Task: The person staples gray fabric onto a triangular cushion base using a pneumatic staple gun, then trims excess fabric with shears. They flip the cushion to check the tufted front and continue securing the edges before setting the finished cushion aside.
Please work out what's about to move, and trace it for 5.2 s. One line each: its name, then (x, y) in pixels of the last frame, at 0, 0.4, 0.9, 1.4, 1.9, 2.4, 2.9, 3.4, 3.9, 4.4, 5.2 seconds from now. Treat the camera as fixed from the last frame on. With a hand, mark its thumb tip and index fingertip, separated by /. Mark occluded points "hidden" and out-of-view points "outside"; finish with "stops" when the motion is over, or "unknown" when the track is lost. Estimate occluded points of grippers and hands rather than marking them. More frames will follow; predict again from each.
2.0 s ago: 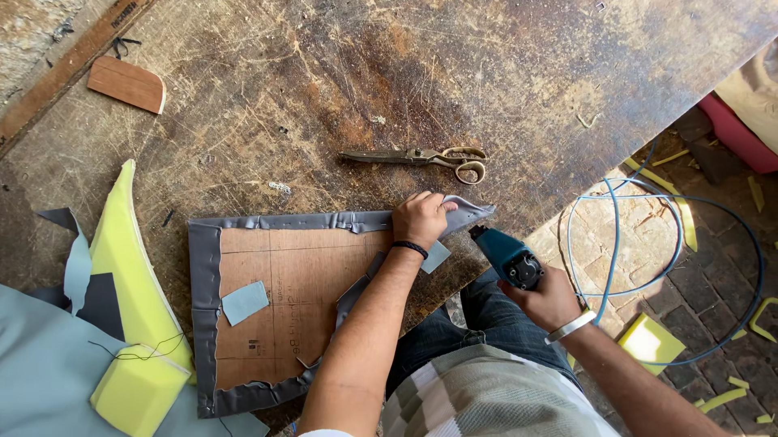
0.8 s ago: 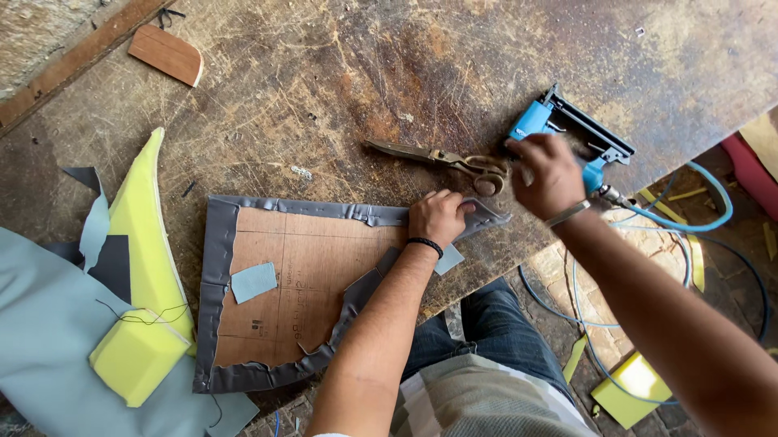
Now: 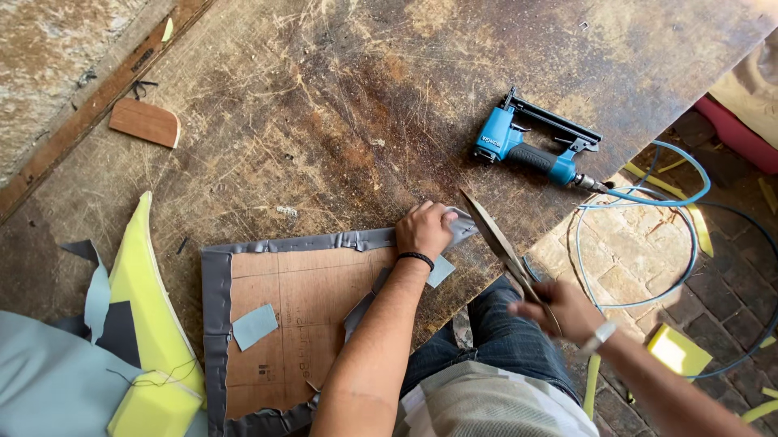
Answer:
blue pneumatic staple gun: (535, 142) (535, 142) (535, 142) (535, 142) (535, 142) (535, 142) (535, 142) (528, 127) (542, 248) (504, 277) (558, 158)
large metal shears: (511, 261) (511, 288) (492, 291) (489, 294) (493, 297) (512, 282) (437, 164) (426, 146) stops
gray triangular tufted cushion with plywood back: (310, 310) (309, 303) (308, 304) (307, 304) (310, 303) (312, 296) (310, 294) (302, 294) (296, 294) (292, 297) (298, 294)
left hand: (449, 215)/(443, 219) (451, 210)/(443, 214) (452, 211)/(444, 216) (452, 212)/(445, 219) (460, 223)/(449, 230) (467, 232)/(453, 237) (463, 231)/(454, 232) (462, 227)/(456, 229) (458, 223)/(450, 228) (458, 227)/(447, 233) (471, 255)/(465, 233)
right hand: (513, 304)/(528, 316) (522, 329)/(541, 352) (481, 329)/(497, 341) (484, 329)/(502, 343) (495, 340)/(506, 357) (498, 319)/(510, 328) (447, 197)/(460, 193) (534, 146)/(532, 104) (531, 275)/(534, 261) (495, 304)/(505, 305) (544, 190)/(543, 145)

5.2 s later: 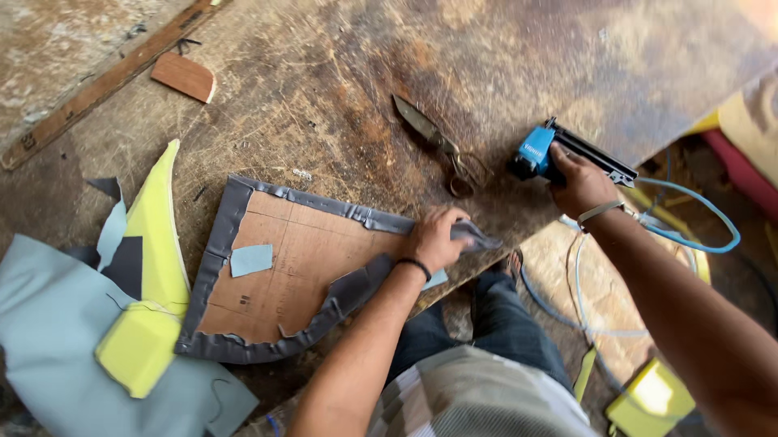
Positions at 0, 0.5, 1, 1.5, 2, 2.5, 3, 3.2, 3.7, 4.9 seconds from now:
blue pneumatic staple gun: (565, 158) (580, 148) stops
large metal shears: (442, 144) (445, 123) (520, 200) (541, 243) (525, 248) (508, 254) (494, 176) (478, 171) stops
gray triangular tufted cushion with plywood back: (304, 255) (317, 257) (318, 269) (316, 279) (316, 282) (318, 286) (311, 271) (303, 275) (261, 280) (334, 253)
small gray fabric offcut: hidden hidden hidden hidden hidden (489, 240) (358, 293) (350, 338) hidden hidden
left hand: (472, 240)/(468, 218) (486, 244)/(484, 234) (494, 243)/(490, 241) (487, 246)/(487, 245) (485, 252)/(485, 250) (491, 239)/(492, 234) (353, 285)/(348, 283) (337, 332)/(310, 338) (315, 333)/(271, 328) (269, 281)/(294, 223)
right hand: (549, 186)/(550, 141) (462, 179)/(472, 147) (533, 233)/(554, 239) (575, 276)/(589, 244) (555, 261)/(563, 245) (530, 275)/(534, 256) (506, 208)/(518, 195) (460, 232)/(455, 206) (418, 282)/(432, 285) (359, 258)/(350, 255)

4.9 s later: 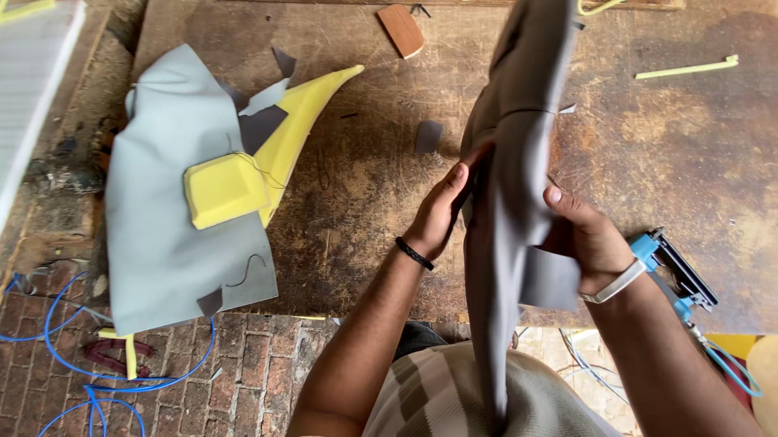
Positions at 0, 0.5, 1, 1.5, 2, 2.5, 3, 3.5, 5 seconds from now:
blue pneumatic staple gun: (669, 273) (669, 273) (669, 273) (669, 273) (669, 273) (669, 273) (669, 273) (669, 273) (603, 209)
gray triangular tufted cushion with plywood back: (517, 182) (574, 214) (599, 216) (616, 220) (616, 221) (625, 232) (602, 170) (447, 194) (488, 194)
left hand: (461, 165)/(484, 147) (541, 216)/(560, 196) (561, 261)/(583, 225) (579, 249)/(587, 241) (593, 250)/(580, 242) (603, 288)/(608, 278) (530, 207)/(573, 179) (407, 251)/(427, 252) (451, 256)/(454, 247)
right hand: (547, 195)/(517, 195) (605, 267)/(594, 268) (603, 286)/(587, 296) (613, 292)/(585, 279) (615, 291)/(592, 283) (618, 295)/(592, 292) (562, 194)/(553, 194) (392, 251)/(396, 252) (607, 249)/(612, 238)

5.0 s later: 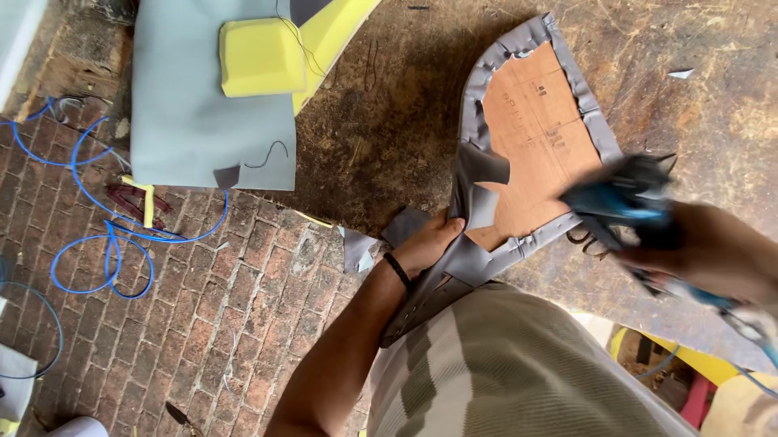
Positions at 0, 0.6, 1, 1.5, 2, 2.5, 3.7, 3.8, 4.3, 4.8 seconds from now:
blue pneumatic staple gun: (644, 218) (482, 196) (543, 158) (524, 168) (496, 131) (483, 168) (535, 142) (535, 142) (535, 142) (535, 123)
gray triangular tufted cushion with plywood back: (523, 164) (514, 142) (501, 162) (510, 146) (529, 165) (511, 152) (530, 129) (531, 130) (534, 129) (522, 122)
left hand: (459, 219)/(465, 210) (467, 222)/(471, 223) (426, 192)/(454, 177) (466, 182)/(462, 152) (480, 183)/(470, 147) (449, 222)/(460, 199) (414, 206)/(440, 229) (415, 207)/(441, 228) (425, 220)/(436, 207) (422, 212)/(432, 197)
right hand: (629, 261)/(638, 251) (489, 223)/(506, 219) (536, 186)/(545, 183) (539, 192)/(550, 190) (506, 157)/(518, 154) (491, 193)/(503, 188) (435, 193)/(442, 211) (434, 202)/(447, 218) (454, 202)/(460, 205) (516, 153)/(573, 109)

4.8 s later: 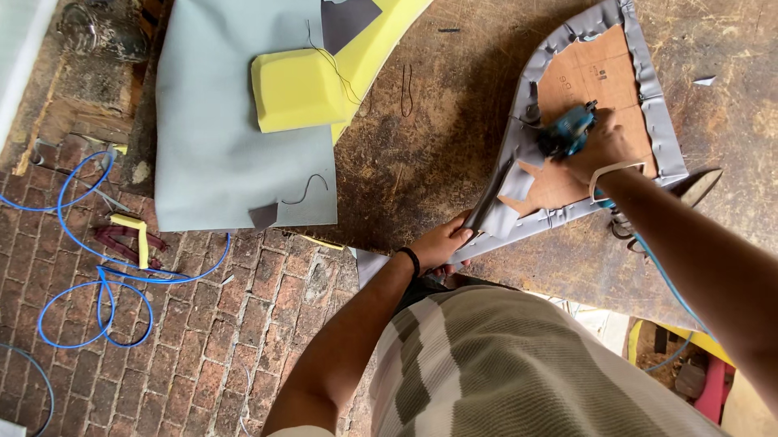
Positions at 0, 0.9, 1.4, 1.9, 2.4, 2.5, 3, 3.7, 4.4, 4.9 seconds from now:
blue pneumatic staple gun: (577, 140) (514, 210) (509, 226) (697, 241) outside (767, 303) stops
large metal shears: (681, 198) (681, 198) (681, 198) (681, 198) (681, 198) (681, 198) (708, 228) (646, 362) (626, 344) (621, 331)
gray triangular tufted cushion with plywood back: (569, 140) (571, 139) (571, 140) (601, 137) (637, 125) (635, 122) (652, 141) (637, 165) (631, 162) (630, 165)
left hand: (467, 233)/(472, 216) (478, 235)/(484, 215) (477, 260)/(489, 238) (487, 253)/(484, 237) (548, 270)/(532, 250) (565, 280)/(547, 262) (583, 270)/(590, 248) (626, 278)/(631, 283) (614, 289)/(619, 289) (613, 296)/(618, 294)
right hand: (552, 168)/(607, 124) (511, 225)/(530, 229) (504, 239)/(518, 239) (674, 244)/(690, 238) (733, 275)/(759, 266) (709, 265)/(719, 250) (656, 254)/(663, 231) (604, 380)/(596, 391) (603, 367)/(621, 374) (597, 356)/(618, 367)

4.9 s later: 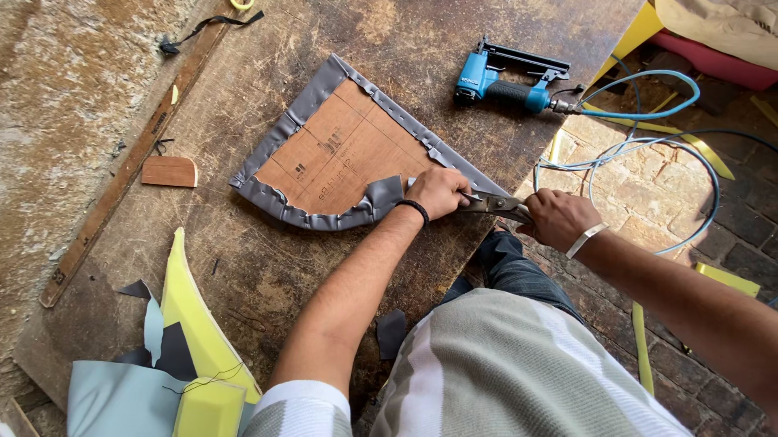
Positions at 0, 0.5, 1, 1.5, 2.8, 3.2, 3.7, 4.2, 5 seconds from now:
large metal shears: (498, 205) (499, 202) (518, 199) (480, 186) (455, 192) (456, 191) (427, 191) (433, 161) (427, 100)
gray triangular tufted cushion with plywood back: (353, 158) (358, 157) (361, 148) (352, 152) (362, 149) (366, 146) (361, 145) (367, 144) (227, 78)
gray and pale blue fabric offcut: hidden hidden hidden hidden (404, 188) (405, 187) (353, 172) (300, 158) hidden
left hand: (468, 197)/(467, 192) (432, 190)/(431, 173) (439, 182)/(435, 179) (437, 190)/(434, 185) (411, 194)/(407, 186) (409, 189)/(409, 183) (415, 193)/(410, 186) (302, 175)/(271, 180) (263, 172)/(241, 174)
right hand: (520, 229)/(543, 206) (525, 222)/(544, 203) (547, 222)/(569, 200) (504, 206)/(521, 182) (480, 208)/(492, 185) (482, 207)/(499, 190) (444, 218)/(458, 189) (443, 192)/(466, 189) (440, 126)/(454, 128)

